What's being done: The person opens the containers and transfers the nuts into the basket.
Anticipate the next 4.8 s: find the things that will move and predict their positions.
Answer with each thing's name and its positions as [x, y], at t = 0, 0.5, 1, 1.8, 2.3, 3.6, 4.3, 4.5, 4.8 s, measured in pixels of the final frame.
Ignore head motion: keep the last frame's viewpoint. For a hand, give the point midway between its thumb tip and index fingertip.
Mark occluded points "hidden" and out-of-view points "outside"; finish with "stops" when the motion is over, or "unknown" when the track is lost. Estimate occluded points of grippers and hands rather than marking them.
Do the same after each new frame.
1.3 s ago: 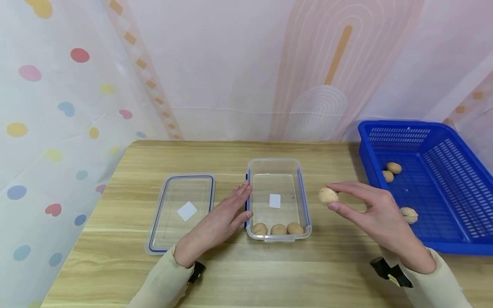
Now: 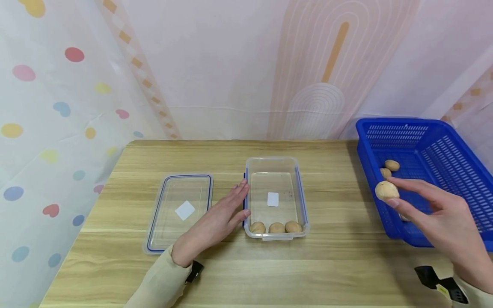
pale walnut: [387, 191] [402, 189] [407, 188] [410, 187] [411, 189] [402, 197] [400, 197] stops
right hand: [375, 188] [390, 183] [396, 181] [399, 182] [397, 185] [386, 194] [381, 195] [382, 195] [387, 192]

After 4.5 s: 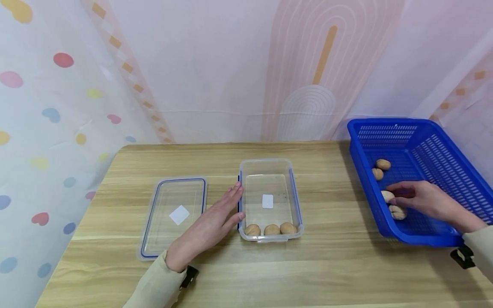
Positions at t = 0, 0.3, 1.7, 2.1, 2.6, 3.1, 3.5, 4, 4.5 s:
right hand: [374, 194] [379, 191] [356, 192] [331, 197] [292, 204] [257, 212] [245, 217] [239, 224] [240, 227]

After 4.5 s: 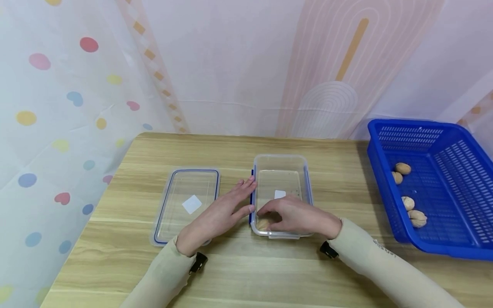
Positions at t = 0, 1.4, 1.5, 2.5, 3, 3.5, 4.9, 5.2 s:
tan walnut: [263, 224] [270, 216] [271, 216] [294, 213] [316, 211] [344, 206] [430, 197] [437, 196]
right hand: [251, 221] [256, 213] [257, 212] [282, 211] [305, 208] [332, 204] [418, 192] [426, 190]

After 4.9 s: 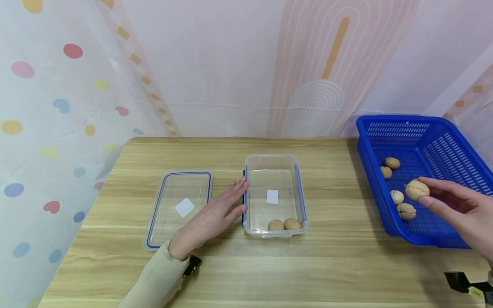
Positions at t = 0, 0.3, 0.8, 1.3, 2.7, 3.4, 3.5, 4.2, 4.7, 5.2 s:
tan walnut: [417, 190] [424, 189] [429, 188] [424, 188] [413, 200] stops
right hand: [406, 185] [413, 184] [418, 182] [411, 184] [399, 196] [402, 187] [402, 184] [395, 181] [366, 188] [337, 194]

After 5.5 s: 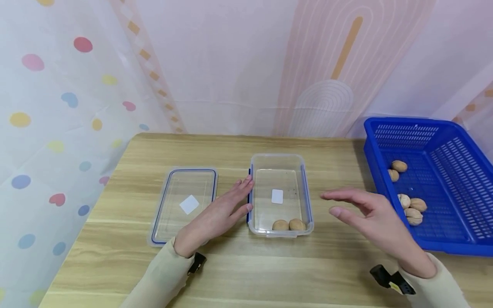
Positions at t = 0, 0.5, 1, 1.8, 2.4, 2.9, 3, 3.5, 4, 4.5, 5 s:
tan walnut: [280, 226] [280, 226] [280, 226] [280, 226] [279, 225] [277, 221] [277, 220] [279, 209] [287, 205] [299, 204] [323, 202]
right hand: [316, 201] [278, 208] [268, 214] [268, 220] [267, 223] [265, 220] [265, 218] [268, 209] [276, 205] [289, 204] [313, 202]

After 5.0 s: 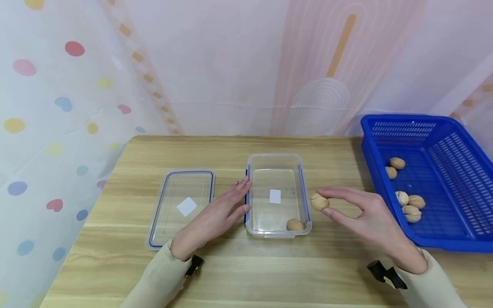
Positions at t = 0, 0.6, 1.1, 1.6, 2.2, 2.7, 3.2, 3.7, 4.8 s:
tan walnut: [320, 201] [356, 199] [383, 197] [418, 193] [442, 191] [445, 193] [439, 197] [434, 200] [432, 206]
right hand: [310, 202] [345, 200] [375, 197] [408, 190] [432, 185] [437, 186] [424, 190] [419, 194] [421, 202]

